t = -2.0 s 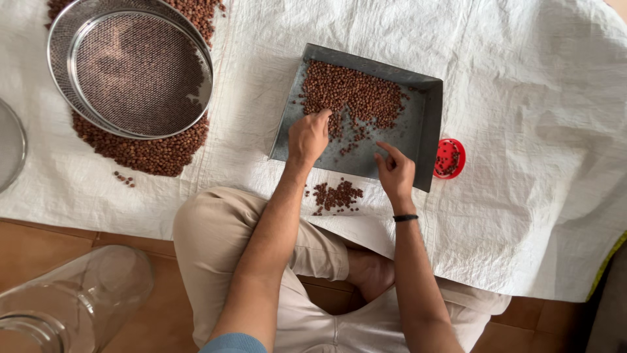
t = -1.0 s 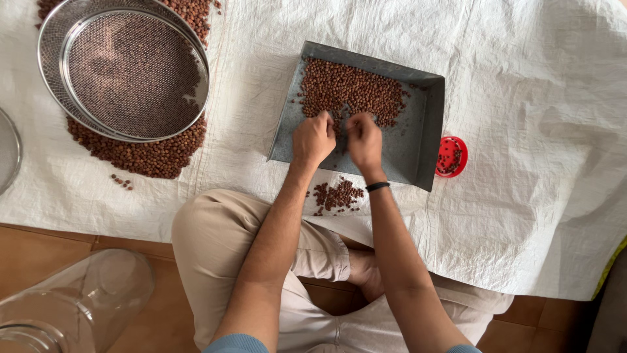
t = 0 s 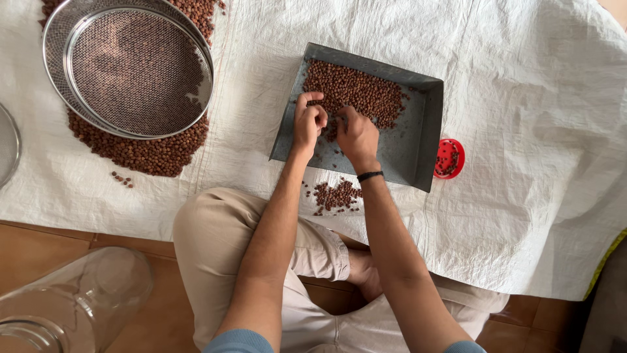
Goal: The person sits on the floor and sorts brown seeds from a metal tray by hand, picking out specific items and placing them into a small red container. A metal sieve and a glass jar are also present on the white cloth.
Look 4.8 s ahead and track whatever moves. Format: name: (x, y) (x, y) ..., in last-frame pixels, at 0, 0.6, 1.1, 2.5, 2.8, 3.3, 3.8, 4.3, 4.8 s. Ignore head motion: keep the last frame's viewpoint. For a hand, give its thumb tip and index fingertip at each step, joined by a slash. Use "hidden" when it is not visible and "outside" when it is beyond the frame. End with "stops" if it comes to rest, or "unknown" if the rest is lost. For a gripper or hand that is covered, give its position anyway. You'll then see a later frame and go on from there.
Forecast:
left hand: (316, 107)/(321, 100) (329, 120)/(328, 115) (331, 119)/(325, 116) (378, 196)/(373, 181) (365, 173)/(365, 187) (312, 129)/(305, 112) (326, 134)/(327, 135) (317, 145)/(320, 146) (329, 131)/(329, 129)
right hand: (340, 118)/(341, 114) (349, 126)/(351, 125) (355, 133)/(355, 132) (370, 192)/(366, 185) (389, 186)/(380, 180) (379, 140)/(385, 112) (390, 161)/(391, 145) (378, 143)/(375, 140) (377, 140)/(380, 139)

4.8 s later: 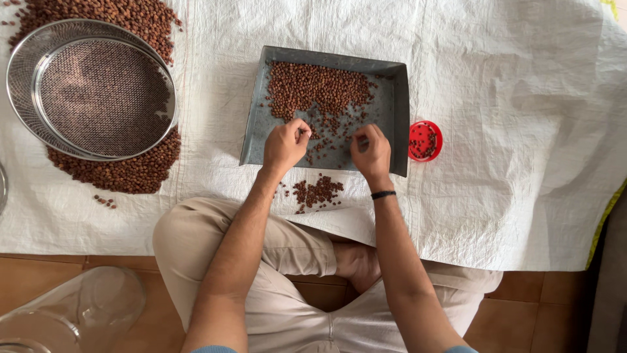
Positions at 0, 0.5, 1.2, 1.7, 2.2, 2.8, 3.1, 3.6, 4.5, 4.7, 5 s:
left hand: (307, 134)/(306, 133) (307, 123)/(315, 139) (380, 201)/(382, 205) (367, 214)/(367, 216) (293, 156)/(295, 156) (279, 147)/(281, 130) (280, 147)/(285, 138) (309, 143)/(309, 136) (308, 145)/(311, 134) (310, 136)/(306, 135) (283, 124)/(284, 134)
right hand: (354, 138)/(357, 136) (354, 132)/(354, 131) (383, 184)/(358, 184) (450, 174)/(442, 192) (472, 136)/(449, 134) (347, 168)/(357, 146) (358, 162)/(354, 150) (339, 156)/(336, 138) (325, 147)/(324, 142) (323, 149)/(320, 144) (324, 146)/(322, 148)

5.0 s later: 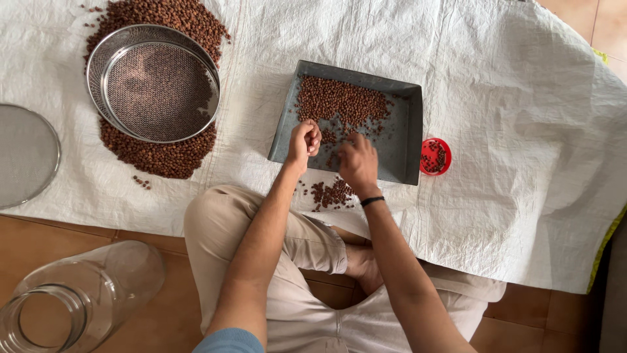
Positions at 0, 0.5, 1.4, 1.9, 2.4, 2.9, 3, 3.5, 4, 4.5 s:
left hand: (310, 128)/(310, 136) (334, 145)/(337, 159) (319, 149)/(323, 135) (340, 144)/(347, 167) (342, 153)/(337, 167) (304, 185)/(304, 179) (309, 194)/(307, 190) (316, 175)/(312, 174) (340, 167)/(341, 197) (303, 138)/(294, 121)
right hand: (344, 150)/(342, 152) (358, 160)/(355, 158) (338, 146)/(336, 144) (364, 162)/(357, 157) (378, 184)/(375, 180) (361, 215)/(363, 209) (358, 217)/(360, 211) (346, 205)/(348, 204) (354, 191)/(353, 185) (356, 188)/(351, 177)

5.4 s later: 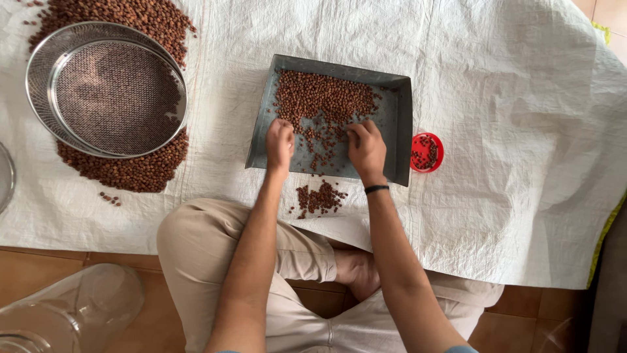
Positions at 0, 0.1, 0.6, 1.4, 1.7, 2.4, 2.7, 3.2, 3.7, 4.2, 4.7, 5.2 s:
left hand: (289, 124)/(292, 128) (286, 126)/(291, 134) (310, 131)/(326, 158) (303, 132)/(301, 132) (283, 118)/(283, 115) (301, 142)/(300, 136) (302, 136)/(301, 136) (313, 132)/(322, 156) (308, 134)/(303, 129) (316, 161)/(315, 161) (316, 168)/(315, 166) (291, 157)/(294, 168)
right hand: (351, 132)/(350, 129) (347, 128)/(346, 127) (339, 149)/(333, 143) (344, 150)/(336, 126) (352, 150)/(345, 136) (347, 151)/(348, 151) (341, 149)/(343, 147) (335, 154)/(331, 146) (350, 166)/(340, 153) (348, 161)/(339, 148) (344, 162)/(344, 153) (337, 162)/(334, 158)

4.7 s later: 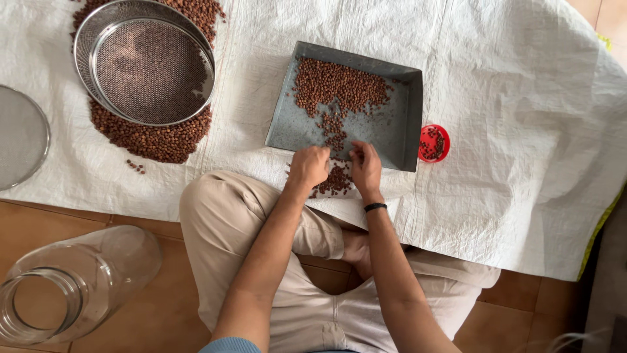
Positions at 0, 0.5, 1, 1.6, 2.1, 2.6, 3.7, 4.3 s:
handful of brown seeds: hidden hidden hidden (273, 133) (256, 130) hidden hidden hidden
left hand: (326, 158)/(325, 157) (303, 144)/(306, 155) (328, 141)/(331, 164) (265, 113)/(276, 126) (243, 110)/(253, 120) (253, 107)/(266, 120) (242, 106)/(255, 119) (287, 112)/(297, 129)
right hand: (354, 152)/(354, 144) (347, 151)/(344, 147) (357, 143)/(354, 134) (343, 142)/(345, 121) (336, 143)/(331, 123) (314, 163)/(302, 144) (305, 164)/(296, 161) (310, 176)/(310, 174)

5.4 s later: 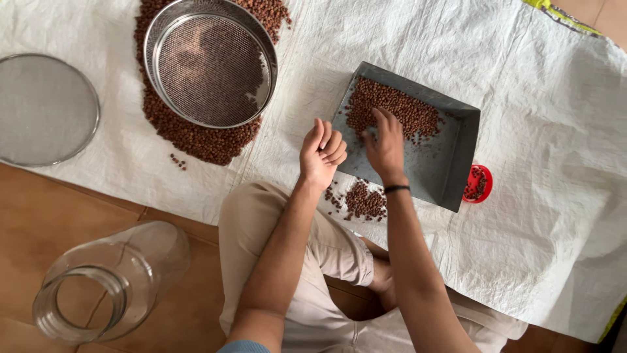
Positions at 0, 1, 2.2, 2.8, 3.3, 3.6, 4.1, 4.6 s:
left hand: (313, 119)/(319, 147) (306, 118)/(312, 142) (315, 120)/(317, 142) (314, 118)/(317, 141) (313, 118)/(316, 141) (313, 119)/(316, 140) (317, 120)/(319, 142) (338, 128)/(347, 154)
right hand: (367, 130)/(375, 108) (383, 167)/(372, 165) (385, 145)/(382, 141) (363, 141)/(362, 142) (345, 131)/(347, 125) (340, 130)/(342, 127) (344, 123)/(345, 116) (383, 141)/(378, 141)

